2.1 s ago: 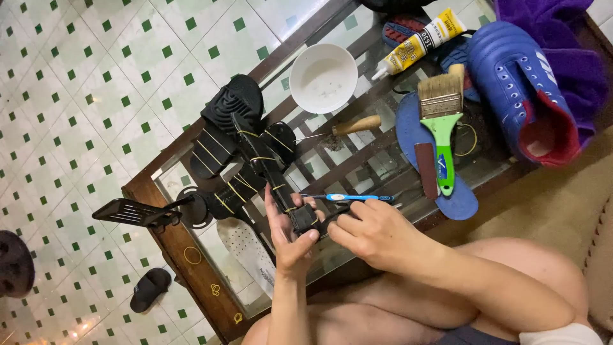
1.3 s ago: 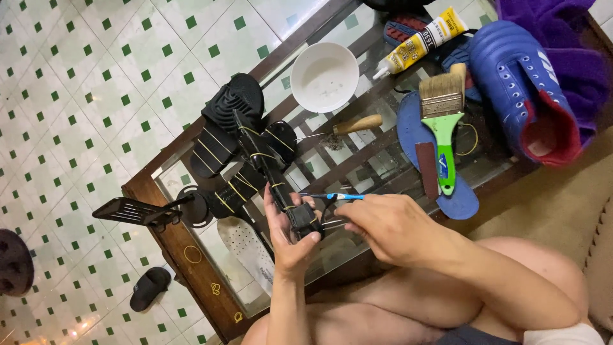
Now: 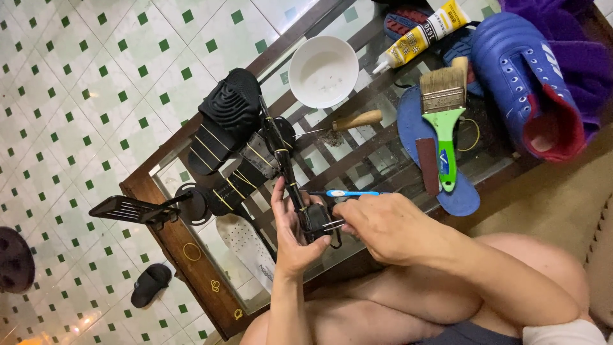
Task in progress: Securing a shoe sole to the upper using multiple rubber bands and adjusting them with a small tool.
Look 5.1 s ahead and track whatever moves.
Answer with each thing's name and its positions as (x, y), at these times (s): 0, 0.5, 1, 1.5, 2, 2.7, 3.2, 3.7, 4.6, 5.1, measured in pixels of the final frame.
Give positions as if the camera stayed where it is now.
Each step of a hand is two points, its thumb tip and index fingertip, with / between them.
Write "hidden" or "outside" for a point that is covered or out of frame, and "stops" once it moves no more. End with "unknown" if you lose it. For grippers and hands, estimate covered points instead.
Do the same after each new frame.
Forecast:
black heeled sandal wrapped in rubber bands: (289, 176) (290, 175) (287, 175) (282, 175) (280, 173) (262, 183) (260, 184) (263, 183) (274, 183) (289, 167)
metal tweezers: (348, 221) (352, 223) (361, 220) (347, 219) (354, 220) (352, 227) (349, 235) (351, 223) (352, 225) (352, 214)
left hand: (332, 241)/(283, 176) (334, 238)/(284, 178) (333, 235)/(282, 179) (327, 238)/(278, 183) (339, 231)/(276, 183) (333, 231)/(262, 192) (330, 237)/(259, 195) (330, 231)/(266, 193) (322, 241)/(282, 191) (322, 231)/(312, 216)
right hand: (341, 226)/(346, 218) (352, 218)/(347, 221) (343, 217)/(339, 214) (344, 217)/(337, 208) (330, 233)/(336, 223) (335, 232)/(341, 233) (331, 234)/(341, 242) (327, 229)/(317, 198) (338, 239)/(308, 207) (339, 228)/(319, 197)

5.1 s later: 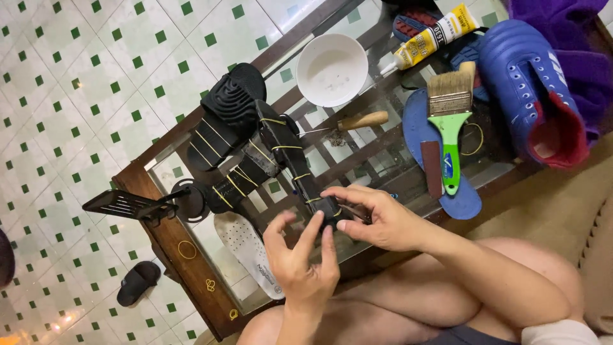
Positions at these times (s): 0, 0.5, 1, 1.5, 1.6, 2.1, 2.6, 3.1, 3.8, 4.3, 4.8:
black heeled sandal wrapped in rubber bands: (296, 165) (294, 172) (301, 175) (290, 180) (293, 179) (293, 176) (295, 177) (297, 179) (281, 181) stops
metal tweezers: (358, 214) (354, 217) (357, 222) (362, 228) (364, 222) (358, 221) (358, 224) (359, 227) (353, 228) (357, 230) (355, 233)
left hand: (329, 231)/(319, 215) (319, 232)/(319, 224) (334, 240)/(320, 196) (335, 247)/(313, 193) (336, 245)/(314, 190) (337, 239)/(310, 187) (343, 239)/(311, 191) (346, 240)/(312, 195) (342, 235)/(301, 193) (340, 245)/(301, 191) (324, 242)/(306, 189)
right hand: (344, 228)/(324, 196) (342, 232)/(323, 201) (347, 237)/(323, 207) (349, 244)/(319, 208) (360, 230)/(339, 202) (360, 226)/(359, 215) (349, 229)/(358, 225) (348, 229)/(350, 228) (356, 228)/(336, 224) (359, 235)/(344, 226) (347, 233)/(341, 231)

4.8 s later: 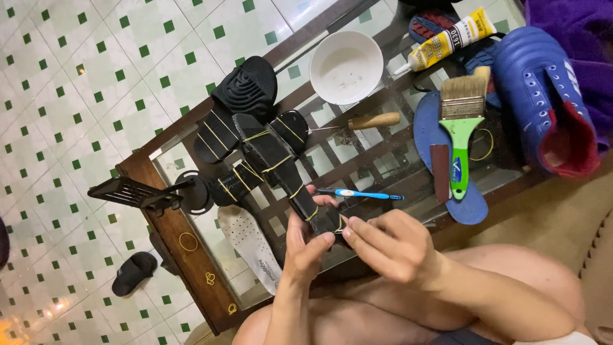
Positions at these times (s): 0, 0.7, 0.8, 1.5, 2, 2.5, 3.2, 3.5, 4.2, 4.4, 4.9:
black heeled sandal wrapped in rubber bands: (284, 176) (281, 180) (281, 180) (275, 182) (270, 181) (268, 181) (264, 183) stops
left hand: (329, 240)/(312, 186) (326, 237)/(306, 184) (327, 237)/(305, 184) (325, 240)/(305, 189) (324, 237)/(298, 186) stops
right hand: (354, 232)/(349, 229) (371, 240)/(353, 232) (369, 238)/(354, 232) (351, 226)/(350, 224) (372, 227)/(359, 213) (381, 236)/(364, 219) (387, 233)/(368, 215) (378, 232)/(360, 218) (384, 235)/(363, 216) (380, 235)/(359, 215) (365, 226)/(349, 209)

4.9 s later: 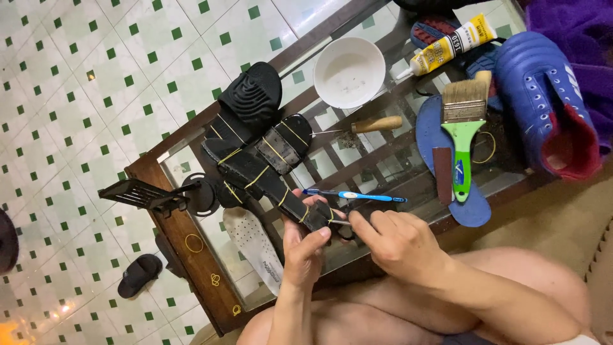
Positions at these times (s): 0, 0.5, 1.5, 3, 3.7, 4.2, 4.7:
black heeled sandal wrapped in rubber bands: (271, 186) (274, 182) (285, 180) (309, 179) (307, 178) stops
metal tweezers: (356, 223) (365, 225) (368, 225) (362, 223) (363, 221) (365, 223) (368, 216)
left hand: (323, 235)/(299, 187) (328, 237)/(297, 186) (336, 236)/(305, 187) (334, 237)/(329, 192) stops
right hand: (368, 226)/(351, 209) (376, 235)/(366, 228) (379, 231)/(381, 231) (368, 219)/(366, 219) (367, 224)/(368, 220) (374, 220)/(373, 223) (375, 214)/(378, 218)

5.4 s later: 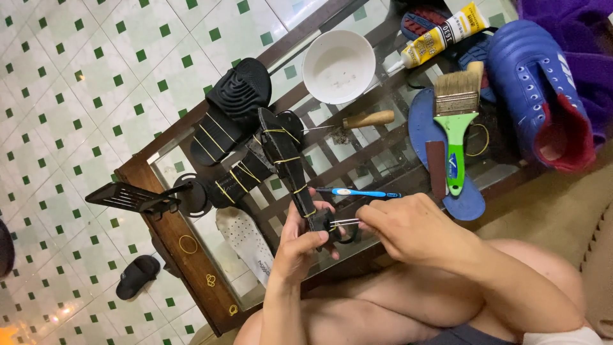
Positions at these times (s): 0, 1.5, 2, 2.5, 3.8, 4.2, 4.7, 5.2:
black heeled sandal wrapped in rubber bands: (295, 175) (297, 175) (292, 174) (292, 173) (281, 175) (275, 174) (283, 175) (297, 174)
metal tweezers: (359, 220) (362, 219) (359, 220) (356, 215) (354, 221) (349, 223) (353, 215) (360, 194)
left hand: (326, 236)/(317, 190) (326, 236)/(318, 191) (329, 236)/(315, 189) (326, 233)/(314, 188) (321, 234)/(309, 188) (321, 231)/(303, 185) (324, 230)/(308, 187) (333, 236)/(319, 190)
right hand: (364, 221)/(374, 226) (365, 220)/(375, 227) (361, 220)/(370, 227) (376, 203)/(357, 213) (358, 220)/(368, 233) (353, 224)/(361, 234) (370, 209)/(356, 223) (381, 193)/(362, 196)

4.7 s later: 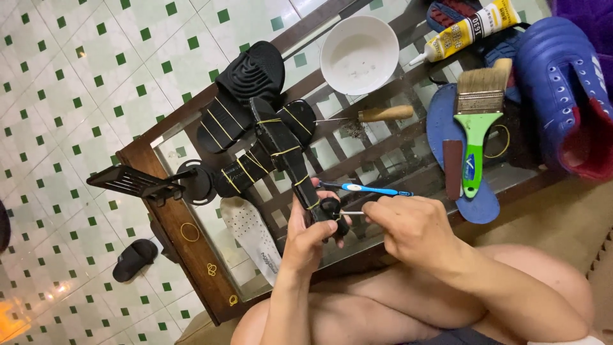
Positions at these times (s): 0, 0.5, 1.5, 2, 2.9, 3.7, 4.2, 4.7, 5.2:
black heeled sandal wrapped in rubber bands: (294, 167) (309, 166) (284, 167) (284, 166) (309, 166) (306, 168) (304, 167) (304, 166) (296, 165)
metal tweezers: (367, 213) (376, 191) (363, 219) (365, 214) (375, 190) (377, 211) (371, 213) (366, 215) (366, 213)
left hand: (334, 226)/(318, 181) (343, 233)/(330, 184) (326, 223)/(310, 179) (331, 224)/(310, 180) (342, 232)/(330, 183) (333, 230)/(328, 185) (334, 228)/(324, 182) stops
right hand: (385, 208)/(369, 221) (398, 191)/(377, 193) (369, 218)/(366, 229) (376, 208)/(374, 227) (402, 193)/(382, 197) (388, 208)/(392, 220) (376, 213)/(389, 227) (371, 211)/(378, 225) (389, 213)/(365, 212)

